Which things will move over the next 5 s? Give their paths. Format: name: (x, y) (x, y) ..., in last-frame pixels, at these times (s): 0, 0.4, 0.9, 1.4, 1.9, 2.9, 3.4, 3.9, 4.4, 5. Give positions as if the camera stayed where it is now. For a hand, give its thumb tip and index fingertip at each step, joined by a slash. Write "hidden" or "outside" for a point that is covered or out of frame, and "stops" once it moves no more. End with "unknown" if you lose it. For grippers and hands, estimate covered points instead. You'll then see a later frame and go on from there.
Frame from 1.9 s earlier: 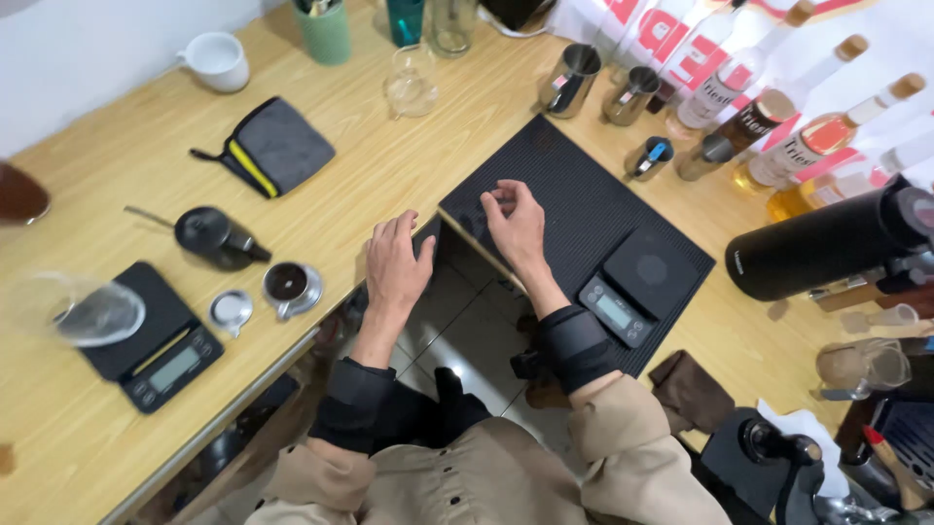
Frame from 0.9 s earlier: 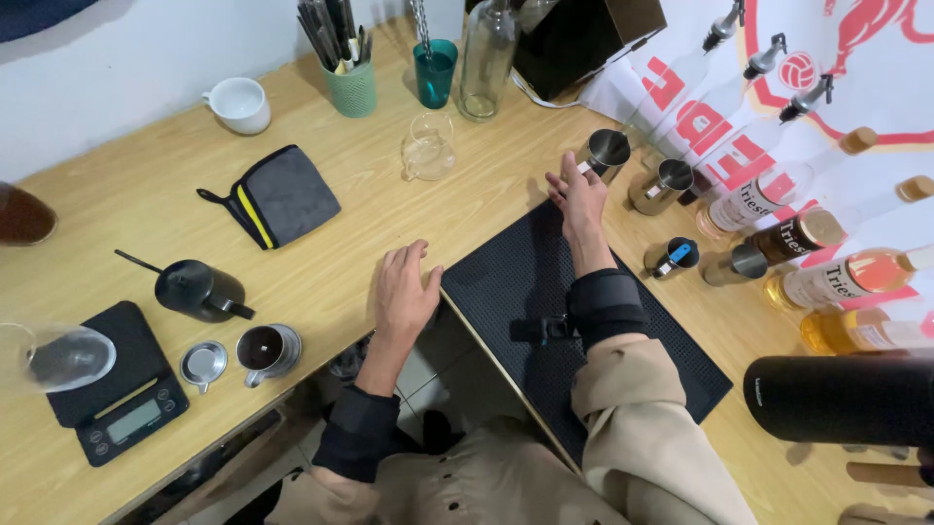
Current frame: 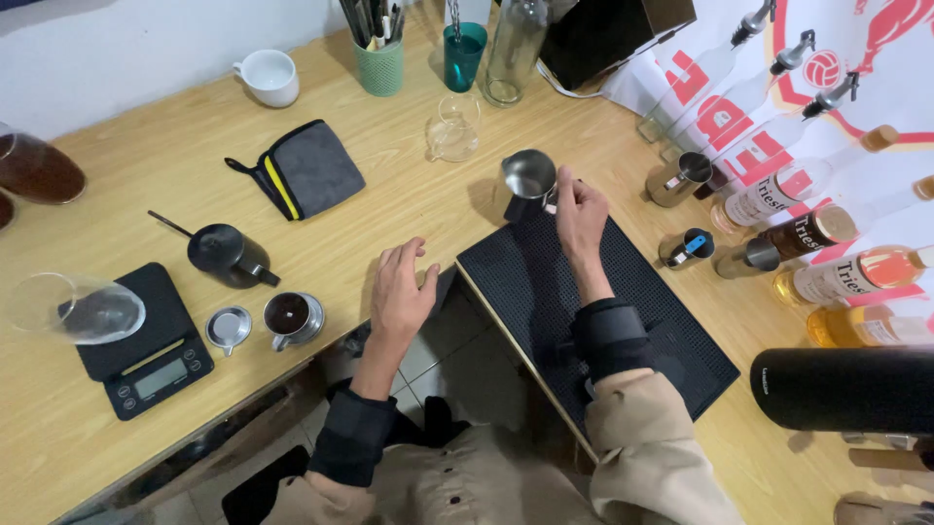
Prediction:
stainless steel milk pitcher: (525, 185) (438, 246) (352, 282) (330, 289) (313, 293) stops
metal phin coffee filter cup: (292, 318) (292, 318) (292, 318) (272, 327) (281, 318) (296, 242) (314, 227) (321, 226) (324, 228) (330, 233)
left hand: (434, 267)/(421, 241) (376, 295)/(360, 270) (282, 344)/(240, 318) (254, 361)/(231, 351) (255, 354)/(253, 353) (275, 285)/(271, 277) (297, 271)/(294, 263) (306, 273)/(302, 265) (306, 274)/(299, 270) (306, 278)/(300, 276)
right hand: (564, 169)/(560, 204) (466, 213)/(477, 240) (375, 245)/(398, 270) (354, 249)/(376, 266) (314, 308)/(321, 249) (341, 247)/(343, 237) (323, 249)/(312, 234) (327, 247)/(325, 240) (331, 252)/(331, 247) (348, 270)/(357, 266)

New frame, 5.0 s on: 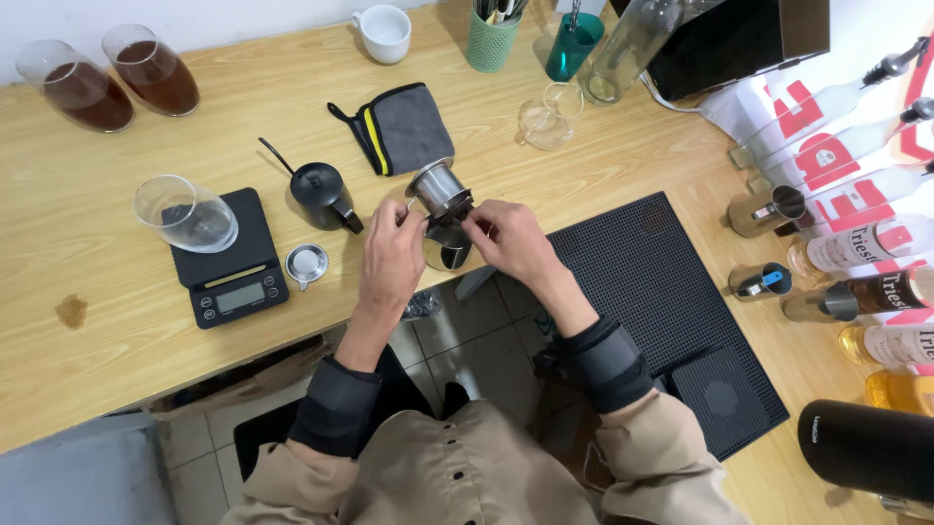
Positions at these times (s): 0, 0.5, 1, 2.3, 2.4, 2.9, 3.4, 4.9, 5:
metal phin coffee filter cup: (439, 190) (444, 191) (445, 193) (442, 195) (442, 194) (414, 191) (401, 213) (395, 205) (395, 205)
left hand: (426, 225)/(420, 222) (427, 228)/(423, 221) (428, 230)/(425, 224) (424, 232)/(422, 222) (423, 232)/(422, 221) (408, 224)/(405, 218) (396, 234)/(394, 233) (444, 213)/(445, 207) (440, 207)/(428, 191)

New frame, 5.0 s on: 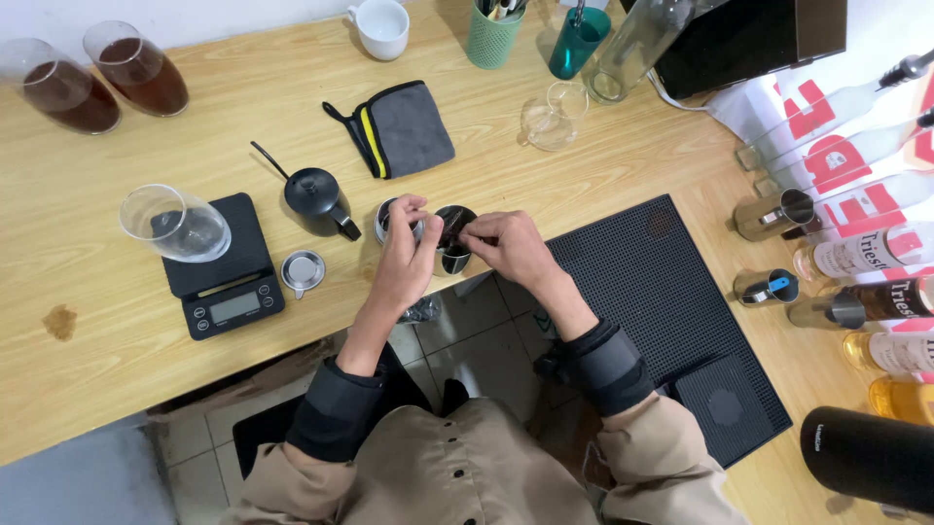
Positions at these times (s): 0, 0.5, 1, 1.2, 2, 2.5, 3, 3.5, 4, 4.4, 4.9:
perforated metal filter press disc: (452, 226) (452, 226) (453, 226) (452, 226) (454, 224) (455, 224) (446, 225) (446, 217) (412, 228) (369, 259) (315, 283)
left hand: (436, 217)/(424, 199) (439, 221)/(442, 218) (443, 221)/(447, 214) (444, 222)/(439, 207) (446, 224)/(446, 217) (446, 226)/(424, 195) (439, 236)/(432, 224) (427, 229)/(421, 229) (393, 244)/(393, 246) (348, 280)/(347, 279) (292, 306)/(288, 300)
right hand: (465, 241)/(464, 235) (463, 240)/(462, 234) (465, 240)/(462, 234) (463, 240)/(461, 234) (463, 243)/(460, 238) (463, 245)/(461, 238) (463, 243)/(460, 238) (462, 226)/(462, 223) (446, 228)/(439, 228) (371, 278)/(374, 257) (304, 296)/(306, 285)

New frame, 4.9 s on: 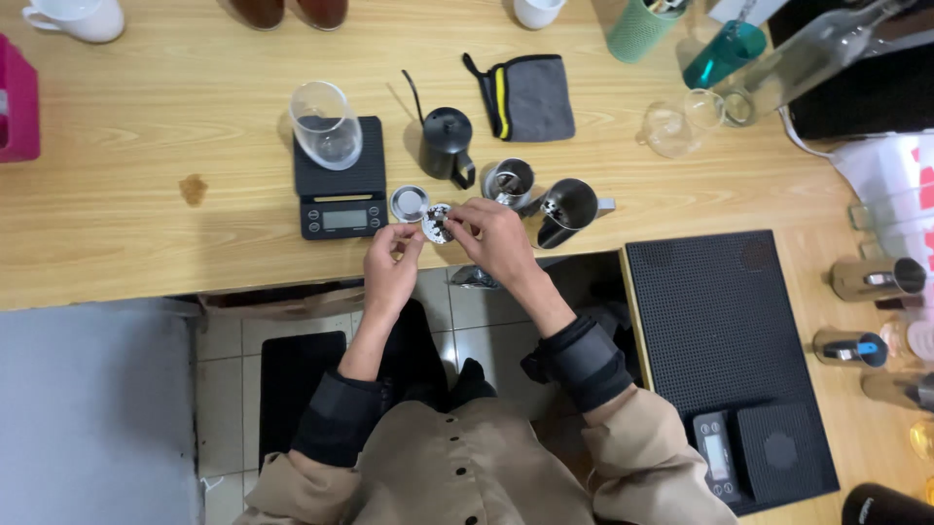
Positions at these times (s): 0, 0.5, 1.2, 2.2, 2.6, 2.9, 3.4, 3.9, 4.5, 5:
stainless steel milk pitcher: (565, 211) (565, 211) (565, 211) (570, 208) (604, 196) (616, 191) (631, 176) stops
metal phin coffee filter cup: (508, 184) (508, 184) (508, 184) (513, 183) (511, 188) (507, 201) (508, 209) stops
perforated metal filter press disc: (438, 223) (406, 207) (416, 201) stops
left hand: (421, 236)/(417, 230) (391, 254)/(396, 259) (445, 275)/(438, 268) (508, 217)/(495, 197) (511, 210)/(505, 210) (504, 221)/(500, 217) (502, 231)/(500, 225) (506, 236)/(505, 230) stops
right hand: (447, 226)/(450, 216) (408, 205)/(410, 196) (441, 207)/(452, 217) (555, 221)/(595, 176) (586, 209)/(623, 167) (598, 188)/(628, 163) (531, 211)/(529, 201) (525, 213)/(527, 210) stops

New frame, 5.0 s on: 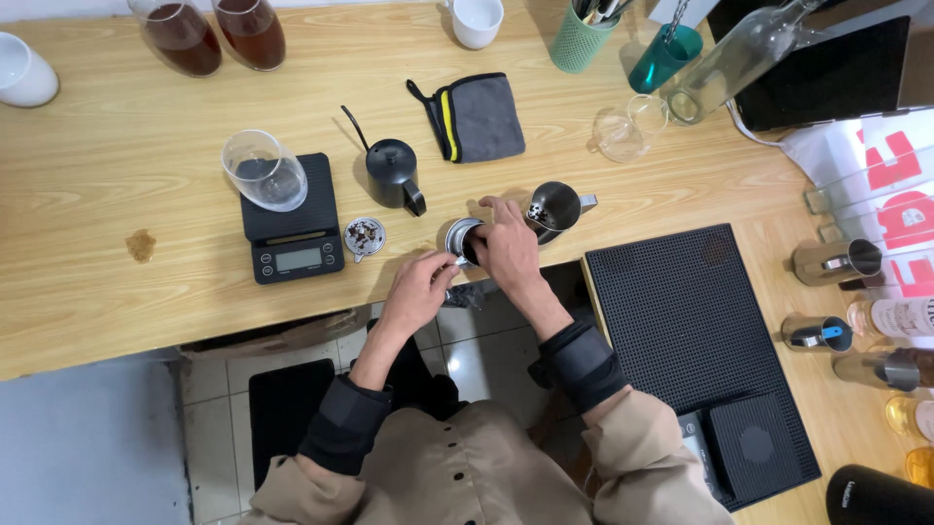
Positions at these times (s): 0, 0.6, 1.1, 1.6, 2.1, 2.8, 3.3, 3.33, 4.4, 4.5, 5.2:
stainless steel milk pitcher: (552, 209) (552, 209) (552, 209) (552, 209) (552, 209) (552, 209) (552, 209) (552, 209) (566, 229) stops
metal phin coffee filter cup: (464, 239) (462, 241) (458, 241) (454, 241) (455, 240) (453, 236) (480, 211) (483, 210) (563, 180) (567, 179) (572, 182)
left hand: (456, 268)/(454, 261) (451, 264)/(450, 260) (445, 262)/(445, 258) (441, 261)/(442, 261) (443, 262)/(443, 261) (443, 261)/(442, 256) (467, 242)/(466, 238) (469, 240)/(469, 236) (535, 214)/(531, 208) (538, 217)/(534, 212) (540, 221)/(538, 217)
right hand: (474, 243)/(475, 236) (472, 243)/(472, 237) (471, 235)/(475, 232) (472, 230)/(476, 227) (473, 233)/(475, 222) (474, 230)/(474, 217) (509, 202)/(505, 191) (513, 200)/(510, 190) (583, 201)/(584, 194) (583, 203)/(583, 195) (582, 209)/(589, 191)

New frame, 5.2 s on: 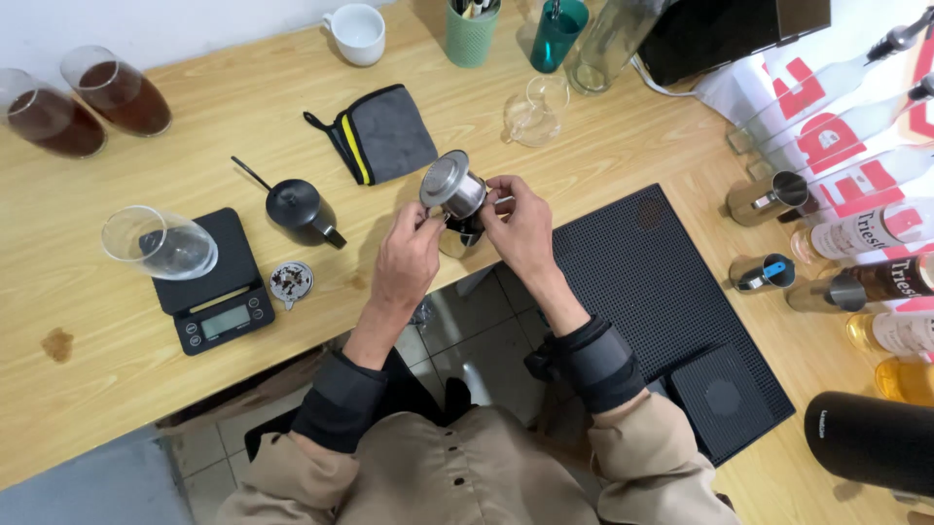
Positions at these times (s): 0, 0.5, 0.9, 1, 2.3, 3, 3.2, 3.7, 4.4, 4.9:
stainless steel milk pitcher: (463, 233) (463, 233) (464, 234) (463, 237) (465, 222) (465, 223) (464, 226) (463, 235) (462, 240) (469, 201)
metal phin coffee filter cup: (454, 185) (455, 186) (449, 187) (455, 190) (439, 178) (441, 176) (447, 177) (460, 194) (467, 204) (466, 234)
left hand: (443, 227)/(442, 223) (442, 225)/(443, 218) (436, 225)/(436, 220) (436, 225)/(440, 218) (434, 221)/(433, 218) (429, 216)/(429, 214) (431, 218)/(436, 208) (429, 227)/(439, 217) (438, 224)/(431, 196) (433, 222)/(430, 219)

